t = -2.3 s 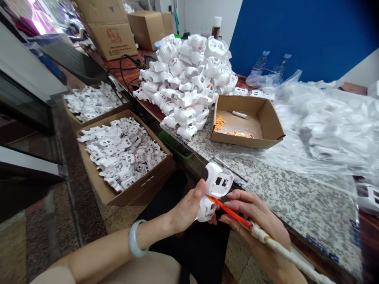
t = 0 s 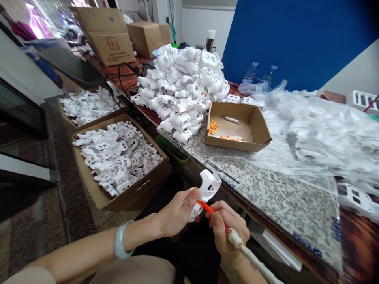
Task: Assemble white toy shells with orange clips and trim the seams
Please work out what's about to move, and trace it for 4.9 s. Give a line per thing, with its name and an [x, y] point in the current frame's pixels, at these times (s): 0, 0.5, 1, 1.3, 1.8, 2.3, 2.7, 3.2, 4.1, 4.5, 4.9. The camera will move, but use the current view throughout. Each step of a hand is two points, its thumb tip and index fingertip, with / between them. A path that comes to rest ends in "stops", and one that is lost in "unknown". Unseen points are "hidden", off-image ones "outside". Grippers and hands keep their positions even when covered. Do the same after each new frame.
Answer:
white toy shell: [205, 193] [200, 195] [206, 194] [209, 195] [211, 194] [219, 201] [220, 204] [212, 209] [203, 188] [203, 193] [211, 204]
orange-handled scissors with wrapped blades: [233, 236] [266, 225] [305, 213] stops
orange curved clip: hidden [197, 199] [203, 202] [206, 202] [208, 204] [211, 207] [214, 209] [205, 209] [198, 192] [201, 200] [204, 209]
left hand: [197, 188]/[202, 216] [185, 174]/[211, 211] [186, 179]/[219, 208] [188, 180]/[223, 203] [190, 182]/[224, 198] [201, 183]/[234, 205] [203, 182]/[237, 205] [193, 184]/[229, 215] [186, 168]/[217, 177] [184, 173]/[217, 180] [191, 180]/[226, 212]

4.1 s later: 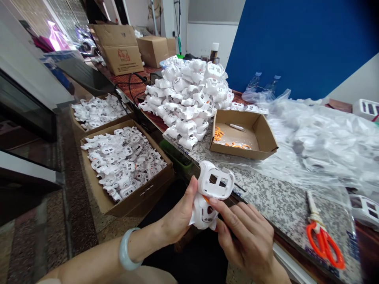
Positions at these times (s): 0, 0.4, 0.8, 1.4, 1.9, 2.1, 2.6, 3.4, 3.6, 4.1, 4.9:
white toy shell: [211, 195] [212, 200] [219, 212] [218, 195] [220, 202] [221, 204] [219, 203] [216, 197] [215, 197] [222, 201] [207, 185]
orange curved clip: [207, 199] [209, 208] [212, 217] [215, 202] [214, 213] [213, 215] [213, 211] [215, 210] [216, 210] [217, 209] [206, 190]
left hand: [195, 174]/[225, 185] [194, 179]/[226, 188] [199, 187]/[235, 222] [201, 174]/[228, 205] [201, 184]/[227, 218] [202, 186]/[223, 227] [205, 187]/[224, 225] [199, 179]/[231, 188] [200, 178]/[232, 192] [205, 182]/[231, 217] [191, 168]/[217, 187]
right hand: [219, 219]/[212, 197] [218, 230]/[207, 208] [236, 245]/[221, 223] [243, 223]/[247, 202] [220, 214]/[250, 176] [219, 216]/[246, 174] [219, 213]/[247, 177] [219, 220]/[214, 204] [223, 220]/[216, 206] [221, 209]/[251, 177] [233, 203]/[235, 190]

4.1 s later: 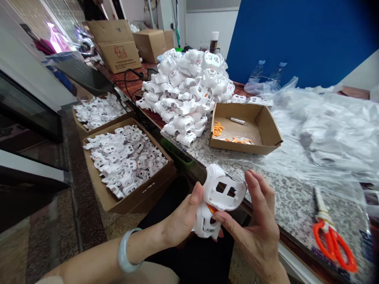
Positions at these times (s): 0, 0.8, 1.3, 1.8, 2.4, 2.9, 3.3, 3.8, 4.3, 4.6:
white toy shell: [217, 201] [202, 184] [206, 189] [202, 192] [201, 148] [185, 158] [176, 171] [180, 176] [192, 184] [201, 209]
orange curved clip: [212, 209] [202, 189] [202, 197] [200, 198] [201, 156] hidden hidden hidden hidden hidden
orange curved clip: hidden hidden hidden hidden hidden hidden hidden [244, 139] [201, 187] [203, 220]
left hand: [198, 181]/[228, 217] [185, 166]/[214, 186] [194, 179]/[215, 204] [188, 178]/[212, 207] [192, 143]/[205, 156] [174, 145]/[197, 156] [168, 157]/[188, 172] [171, 162]/[191, 179] [174, 169]/[209, 188] [180, 190]/[223, 209]
right hand: [216, 210]/[248, 175] [230, 203]/[232, 189] [214, 208]/[209, 201] [209, 205]/[205, 205] [203, 163]/[201, 160] [224, 120]/[225, 127] [244, 131]/[244, 133] [245, 139]/[244, 140] [221, 192]/[211, 185] [222, 241]/[210, 226]

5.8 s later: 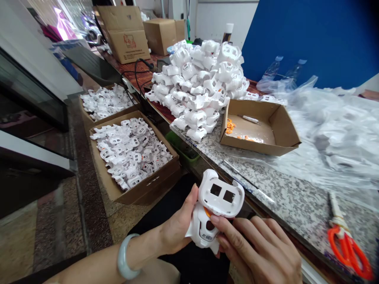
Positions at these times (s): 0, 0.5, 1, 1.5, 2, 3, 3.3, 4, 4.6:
white toy shell: [215, 210] [217, 212] [219, 210] [218, 217] [217, 205] [211, 202] [216, 194] [215, 195] [217, 197]
orange-handled scissors with wrapped blades: [342, 233] [342, 233] [342, 233] [342, 233] [342, 233] [342, 233] [342, 233] outside [244, 213]
orange curved clip: [209, 213] [213, 216] [212, 217] [211, 217] [210, 208] [206, 205] [215, 199] [213, 201] [214, 202]
left hand: [195, 184]/[236, 210] [198, 186]/[236, 219] [201, 187]/[234, 206] [197, 191]/[237, 229] [202, 184]/[228, 201] [200, 185]/[222, 214] [205, 176]/[229, 198] [199, 177]/[224, 200] [203, 180]/[227, 209]
right hand: [223, 235]/[216, 216] [231, 237]/[225, 219] [222, 239]/[216, 214] [229, 243]/[225, 216] [217, 234]/[218, 207] [217, 227]/[208, 208] [325, 221]/[326, 206] [345, 263]/[336, 226] [239, 222]/[236, 209]

